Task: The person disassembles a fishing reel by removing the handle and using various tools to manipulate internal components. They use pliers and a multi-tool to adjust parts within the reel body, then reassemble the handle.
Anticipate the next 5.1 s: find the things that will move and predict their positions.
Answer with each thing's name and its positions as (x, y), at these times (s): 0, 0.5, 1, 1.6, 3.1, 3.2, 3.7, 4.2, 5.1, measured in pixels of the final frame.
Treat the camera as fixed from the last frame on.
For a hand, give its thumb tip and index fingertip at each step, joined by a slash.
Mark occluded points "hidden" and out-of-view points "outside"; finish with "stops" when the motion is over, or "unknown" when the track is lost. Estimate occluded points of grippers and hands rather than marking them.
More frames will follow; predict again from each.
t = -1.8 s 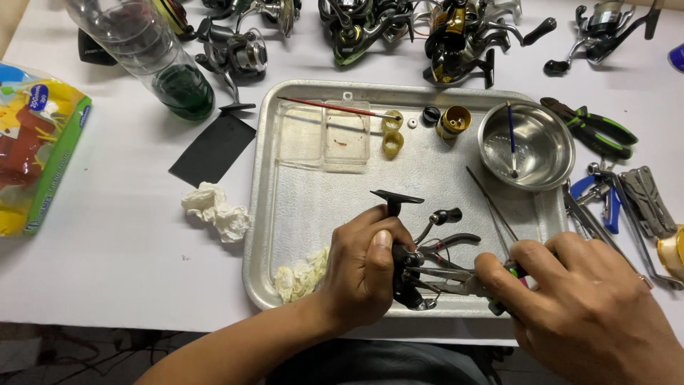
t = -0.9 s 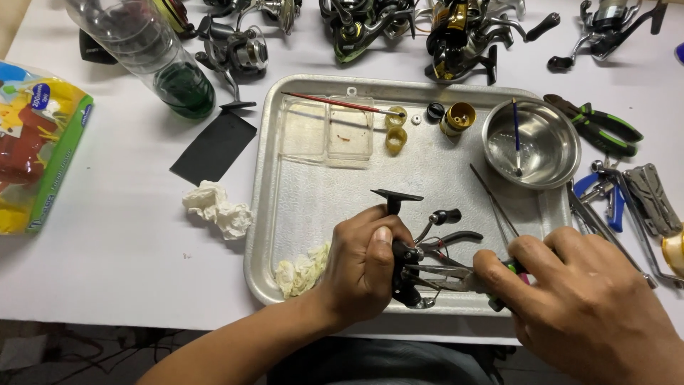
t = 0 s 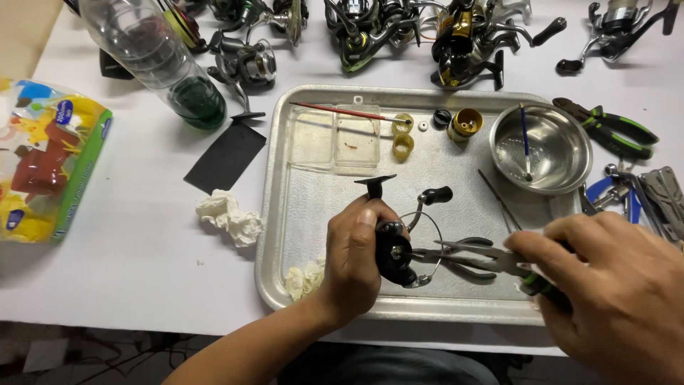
black spinning reel without spool: (393, 252) (380, 244) (385, 244) (381, 214) (410, 211) (409, 211) (410, 212) (421, 219) (421, 220)
green and black long-nose pliers: (515, 265) (610, 257) (627, 275) outside outside outside outside stops
left hand: (367, 213)/(402, 239) (352, 200)/(393, 230) (360, 199)/(399, 231) (362, 203)/(379, 195) (415, 226)/(402, 196) (414, 226)/(401, 196) (419, 228)/(408, 196) (434, 236)/(425, 204) (438, 238)/(425, 205)
right hand: (538, 284)/(515, 241) (575, 303)/(573, 247) (607, 307)/(596, 258) (665, 302)/outside outside outside outside (630, 225)/(626, 219) (623, 217)/(629, 221)

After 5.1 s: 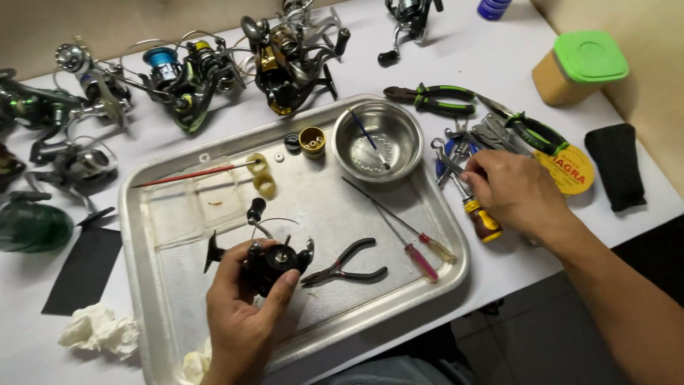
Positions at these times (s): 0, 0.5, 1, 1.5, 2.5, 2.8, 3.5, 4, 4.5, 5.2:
black spinning reel without spool: (273, 264) (273, 262) (253, 251) (206, 218) (208, 246) (207, 252) (216, 246) (231, 237) (235, 241) (218, 237)
silver offset ring wrench: (478, 188) (567, 143) (418, 202) (291, 178) (292, 227) (288, 236) (287, 224) (293, 197) (293, 201) (300, 206)
left hand: (294, 274)/(274, 247) (268, 278)/(226, 240) (227, 246)/(222, 221) (191, 229)/(190, 188) (235, 267)/(216, 224) (232, 281)/(215, 235) (236, 273)/(224, 216) (229, 246)/(229, 217) (230, 251)/(236, 221) (228, 254)/(208, 219)
right hand: (467, 175)/(475, 176) (562, 128)/(558, 126) (419, 198)/(403, 183) (321, 190)/(301, 182) (295, 251)/(278, 243) (291, 269)/(273, 250) (299, 244)/(291, 240) (307, 218)/(292, 211) (306, 222)/(292, 215) (304, 230)/(302, 228)

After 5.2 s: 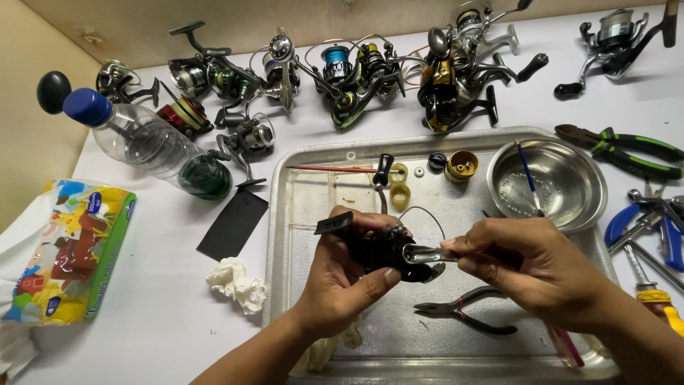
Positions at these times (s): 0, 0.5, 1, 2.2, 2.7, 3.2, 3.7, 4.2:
black spinning reel without spool: (390, 252) (383, 250) (368, 269) (371, 289) (365, 295) (369, 288) (364, 249) (355, 235)
silver offset ring wrench: (500, 255) (567, 237) (621, 258) (493, 240) (493, 243) (632, 313) outside outside
left hand: (396, 273)/(385, 232) (375, 262)/(376, 227) (364, 247)/(370, 237) (368, 270)/(380, 257) (366, 277)/(380, 261) (370, 269)/(382, 256) (356, 226)/(352, 210) (342, 227)/(356, 202)
right hand: (462, 267)/(457, 264) (551, 252)/(525, 226) outside (533, 212)/(540, 201) (532, 214)/(545, 203) outside outside outside

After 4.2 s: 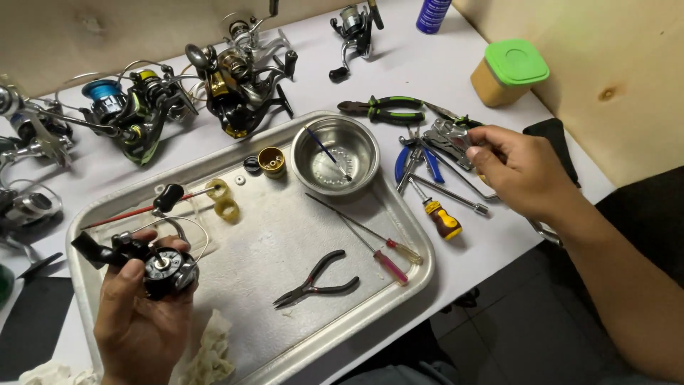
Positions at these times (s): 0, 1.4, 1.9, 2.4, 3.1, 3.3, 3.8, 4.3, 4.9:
black spinning reel without spool: (160, 268) (168, 274) (170, 279) (175, 289) (174, 295) (175, 301) (180, 317) (223, 368) (243, 354)
green and black long-nose pliers: (461, 121) (461, 121) (461, 121) (461, 122) (482, 118) (489, 88) (412, 231) (374, 272) (317, 308)
silver offset ring wrench: (502, 176) (435, 182) stops
left hand: (135, 268)/(152, 236) (136, 267)/(150, 249) (128, 275)/(146, 256) (135, 271)/(156, 266) (136, 266)/(157, 270) (143, 267)/(165, 272) (161, 273)/(175, 286) (196, 327)/(219, 330) (208, 323)/(229, 321)
right hand: (471, 154)/(465, 141) (417, 171)/(414, 161) (470, 87)/(467, 88) (459, 128)/(467, 120) (470, 107)/(476, 103) (499, 80)/(491, 78) (417, 252)/(418, 224) (389, 280)/(382, 277) (318, 290)/(335, 311)

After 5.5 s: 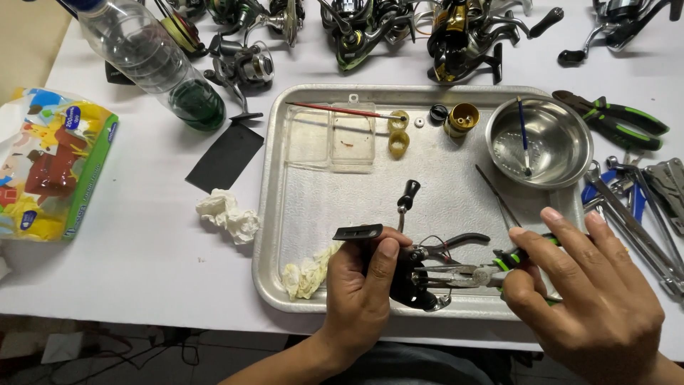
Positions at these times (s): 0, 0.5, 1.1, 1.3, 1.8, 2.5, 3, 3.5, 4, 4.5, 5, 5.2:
black spinning reel without spool: (407, 275) (407, 278) (410, 283) (408, 284) (409, 284) (410, 291) (408, 291) (404, 281) (397, 282) (392, 276) stops
green and black long-nose pliers: (502, 274) (496, 281) (488, 282) (486, 282) (487, 281) (489, 279) (487, 278) (481, 273) (494, 263) (493, 261) (498, 265) (494, 268)
left hand: (389, 243)/(408, 246) (386, 235)/(409, 252) (389, 239)/(413, 260) (388, 236)/(413, 259) (389, 235)/(414, 263) (389, 260)/(408, 264) (388, 259)/(408, 262) (384, 237)/(409, 258) (384, 230)/(397, 250) (375, 226)/(394, 251) (371, 232)/(399, 246) (361, 240)/(391, 247)
right hand: (527, 253)/(524, 288) (511, 272)/(504, 253) (495, 260)/(494, 262) (492, 261)/(494, 261) (494, 265)/(491, 260) (488, 254)/(488, 256) (487, 251)/(485, 255) (480, 253)/(481, 251) (504, 250)/(487, 237) (518, 257)/(518, 262) (521, 252)/(525, 269) (512, 255)/(519, 274)

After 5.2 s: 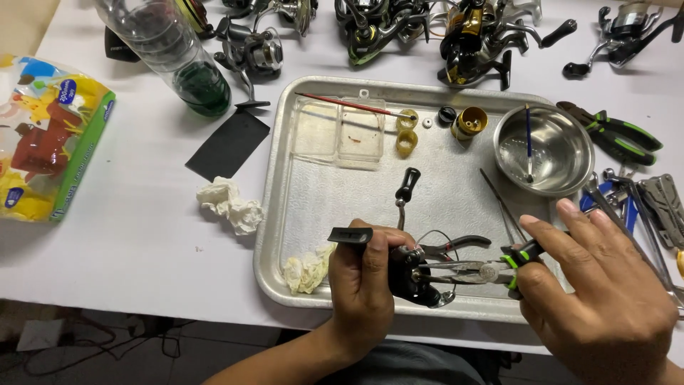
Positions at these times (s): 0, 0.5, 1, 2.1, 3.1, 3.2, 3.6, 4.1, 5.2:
black spinning reel without spool: (405, 273) (414, 276) (416, 278) (417, 275) (383, 229) (385, 229) (392, 228) (375, 222) (382, 220)
green and black long-nose pliers: (509, 271) (512, 274) (516, 282) (504, 276) (638, 260) (631, 259) (610, 240) (611, 235) (643, 243)
left hand: (376, 237)/(405, 244) (392, 240)/(415, 249) (395, 239)/(415, 250) (400, 228)/(416, 250) (395, 245)/(379, 227) (396, 244)/(380, 231) (383, 251)/(390, 227) (369, 231)/(371, 228) (359, 229)/(343, 186)
right hand: (525, 258)/(530, 277) (527, 259)/(537, 282) (533, 270)/(545, 288) (536, 252)/(508, 250) (625, 274)/(640, 238) (617, 271)/(635, 236) (596, 253)/(619, 222) (594, 248)/(612, 225) (666, 289)/(671, 258)

